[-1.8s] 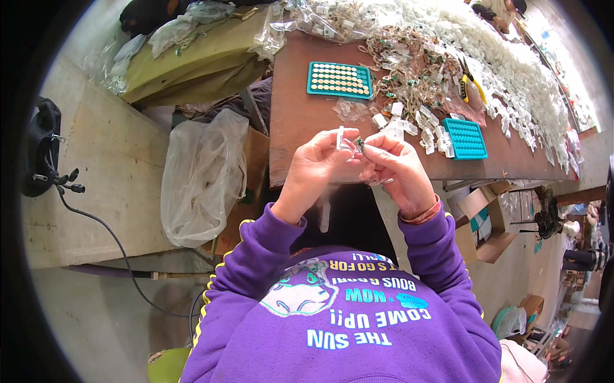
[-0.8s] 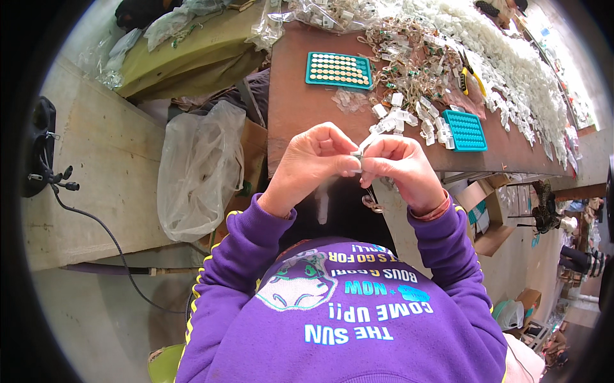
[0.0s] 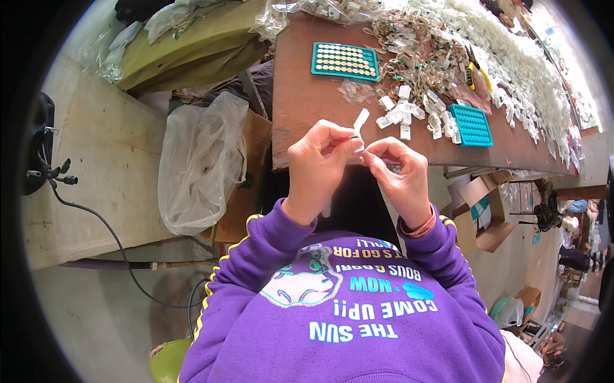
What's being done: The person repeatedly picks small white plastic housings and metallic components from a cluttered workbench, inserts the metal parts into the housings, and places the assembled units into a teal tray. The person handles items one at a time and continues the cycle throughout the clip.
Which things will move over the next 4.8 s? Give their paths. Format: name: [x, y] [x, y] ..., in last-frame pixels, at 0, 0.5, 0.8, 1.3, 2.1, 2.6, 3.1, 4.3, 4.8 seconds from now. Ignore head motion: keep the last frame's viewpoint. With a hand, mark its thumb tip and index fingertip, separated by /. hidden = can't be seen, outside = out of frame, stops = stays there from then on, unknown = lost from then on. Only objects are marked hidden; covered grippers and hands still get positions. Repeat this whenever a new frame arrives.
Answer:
white hinged plastic housing: [359, 128] [342, 104] [336, 84] [347, 87] [348, 87] [356, 94] [354, 95] [346, 89] [354, 93]
coiled LED wire with green circuit board: [363, 158] [364, 153] [360, 142] [356, 127] [352, 130] [349, 134] [345, 135] [341, 135] [346, 136]
left hand: [358, 141]/[351, 138] [329, 110]/[338, 110] [325, 88]/[333, 88] [335, 91]/[342, 89] [335, 92]/[342, 90] [342, 96]/[349, 92] [341, 95]/[348, 93] [332, 92]/[339, 90] [339, 95]/[346, 92]
right hand: [366, 155]/[367, 153] [368, 133]/[366, 123] [384, 65]/[382, 62] [379, 65]/[379, 62] [375, 72]/[373, 69] [362, 99]/[359, 94] [359, 93]/[357, 86] [367, 70]/[373, 70] [356, 95]/[357, 88]

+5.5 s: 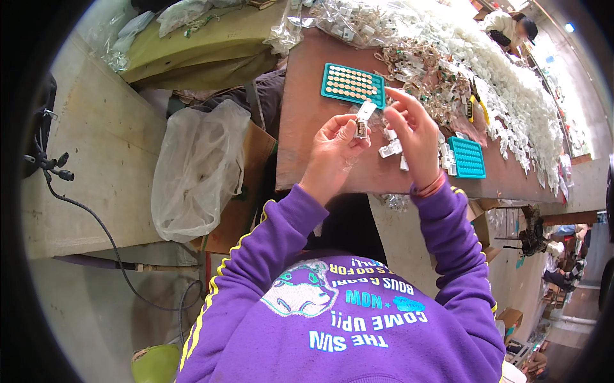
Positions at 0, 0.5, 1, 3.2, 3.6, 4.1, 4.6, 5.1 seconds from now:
white hinged plastic housing: [364, 119] [364, 136] [371, 144] [364, 133] [359, 127] [356, 126] [360, 128] [361, 128]
coiled LED wire with green circuit board: [347, 163] [348, 175] [355, 176] [349, 167] [351, 163] stops
left hand: [348, 122]/[358, 117] [354, 125]/[368, 123] [355, 137]/[369, 133] [351, 126]/[359, 124] [346, 122]/[353, 119] [342, 120]/[350, 116] [348, 121]/[354, 119] [347, 122]/[354, 120]
right hand: [380, 119]/[381, 102] [371, 147]/[370, 128] [370, 155]/[370, 136] [384, 115]/[381, 124] [380, 116]/[383, 124] [366, 131]/[377, 130] [373, 135]/[377, 125] [376, 124]/[375, 122]

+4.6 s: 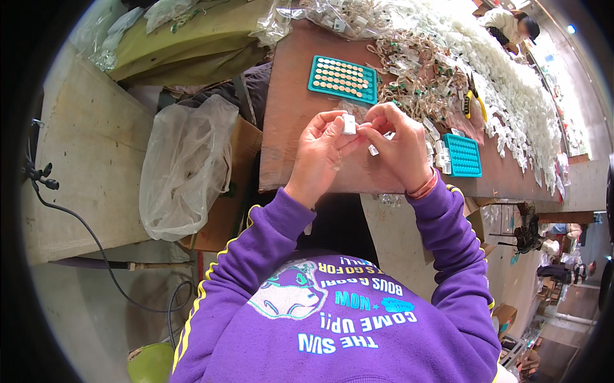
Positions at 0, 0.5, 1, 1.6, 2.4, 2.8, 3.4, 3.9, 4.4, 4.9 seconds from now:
white hinged plastic housing: [349, 124] [350, 124] [352, 127] [352, 130] [349, 132] [398, 237] hidden hidden hidden hidden
white hinged plastic housing: hidden hidden hidden hidden hidden [385, 131] [385, 131] [369, 113] [351, 94] [335, 126]
left hand: [335, 117]/[342, 115] [335, 118]/[342, 115] [337, 119]/[346, 116] [340, 120]/[347, 119] [340, 125]/[347, 123] [385, 223]/[395, 223] [359, 112]/[361, 99] [370, 126]/[380, 126] [345, 96]/[347, 80] [337, 117]/[341, 113]
right hand: [363, 132]/[367, 121] [366, 121]/[364, 118] [361, 126]/[362, 123] [363, 128]/[365, 123] [361, 142]/[359, 132] [439, 150]/[436, 145] [435, 183]/[430, 180] [436, 178]/[435, 173] [422, 144]/[423, 142] [434, 108]/[434, 102]

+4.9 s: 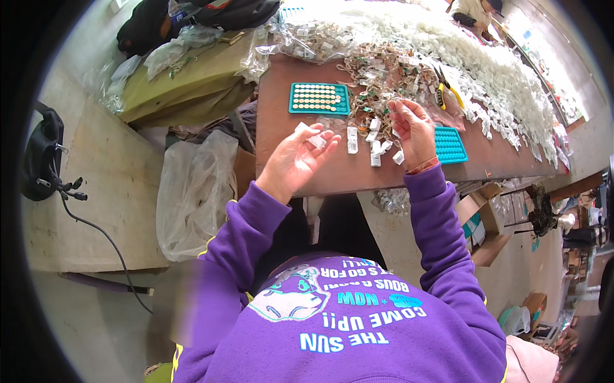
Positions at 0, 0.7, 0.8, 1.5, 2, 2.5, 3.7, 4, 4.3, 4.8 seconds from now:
white hinged plastic housing: [312, 137] [312, 155] [301, 156] [286, 159] [294, 166] [302, 175] [301, 173] [312, 159] [314, 154] [325, 164]
coiled LED wire with green circuit board: [394, 115] [348, 144] [348, 152] [338, 172] [349, 165] [343, 162] [340, 163] [349, 169] [343, 179] [340, 208]
left hand: [314, 130]/[318, 127] [329, 145]/[336, 141] [328, 147]/[331, 141] [318, 153]/[317, 135] [329, 159]/[323, 138] [333, 170]/[329, 153] [317, 163]/[318, 150] [320, 165]/[326, 156] [322, 166]/[318, 154] [328, 180]/[322, 170]
right hand: [401, 105]/[401, 100] [367, 143]/[361, 131] [374, 142]/[359, 128] [349, 176]/[346, 169] [371, 161]/[365, 150] [345, 171]/[343, 164] [343, 169]/[345, 163] [349, 158]/[343, 156] [340, 164]/[335, 164] [334, 180]/[336, 176]

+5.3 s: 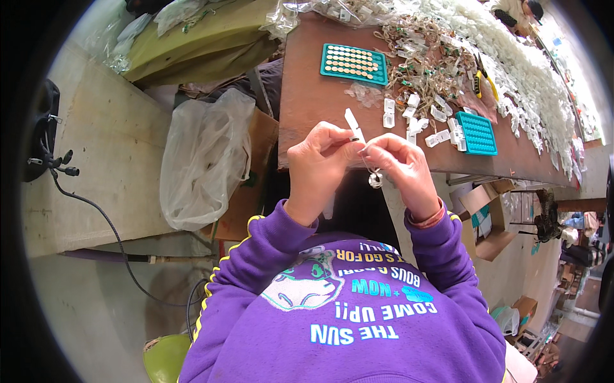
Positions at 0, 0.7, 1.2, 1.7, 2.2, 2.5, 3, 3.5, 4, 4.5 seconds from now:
white hinged plastic housing: [355, 129] [351, 130] [343, 99] [348, 91] [353, 92] [355, 91] [360, 91] [357, 92] stops
coiled LED wire with green circuit board: [374, 175] [364, 156] [368, 126] [364, 128] [356, 127] [358, 132] stops
left hand: [360, 144]/[350, 137] [355, 139]/[346, 135] [335, 103]/[340, 102] [347, 93]/[345, 92] [346, 96]/[349, 94] [344, 95]/[350, 92] [353, 98]/[354, 96] [346, 95]/[349, 96] stops
right hand: [369, 153]/[368, 153] [364, 156]/[366, 152] [386, 115]/[384, 109] [378, 65]/[378, 63] [380, 72]/[381, 68] [379, 74]/[376, 68] [369, 104]/[367, 99] [367, 105]/[355, 91] [372, 55]/[370, 52] [381, 62]/[377, 59]

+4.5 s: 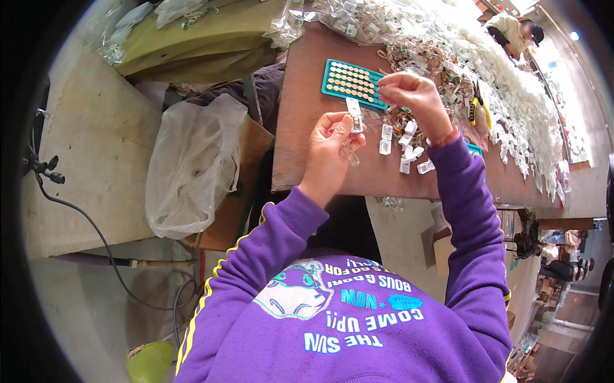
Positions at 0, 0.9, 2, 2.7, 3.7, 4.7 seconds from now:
white hinged plastic housing: [355, 116] [356, 117] [371, 145] [377, 153] [338, 120] [358, 122]
coiled LED wire with green circuit board: [352, 157] [351, 160] [361, 177] [370, 183] [339, 146] [350, 152]
left hand: [344, 117]/[350, 116] [345, 119]/[351, 118] [353, 136]/[366, 133] [369, 157]/[381, 148] [323, 120]/[330, 107] [345, 122]/[354, 113]
right hand: [384, 86]/[380, 82] [368, 130]/[361, 119] [374, 158]/[375, 139] [374, 165]/[379, 149] [366, 137]/[366, 132] [379, 132]/[379, 128]

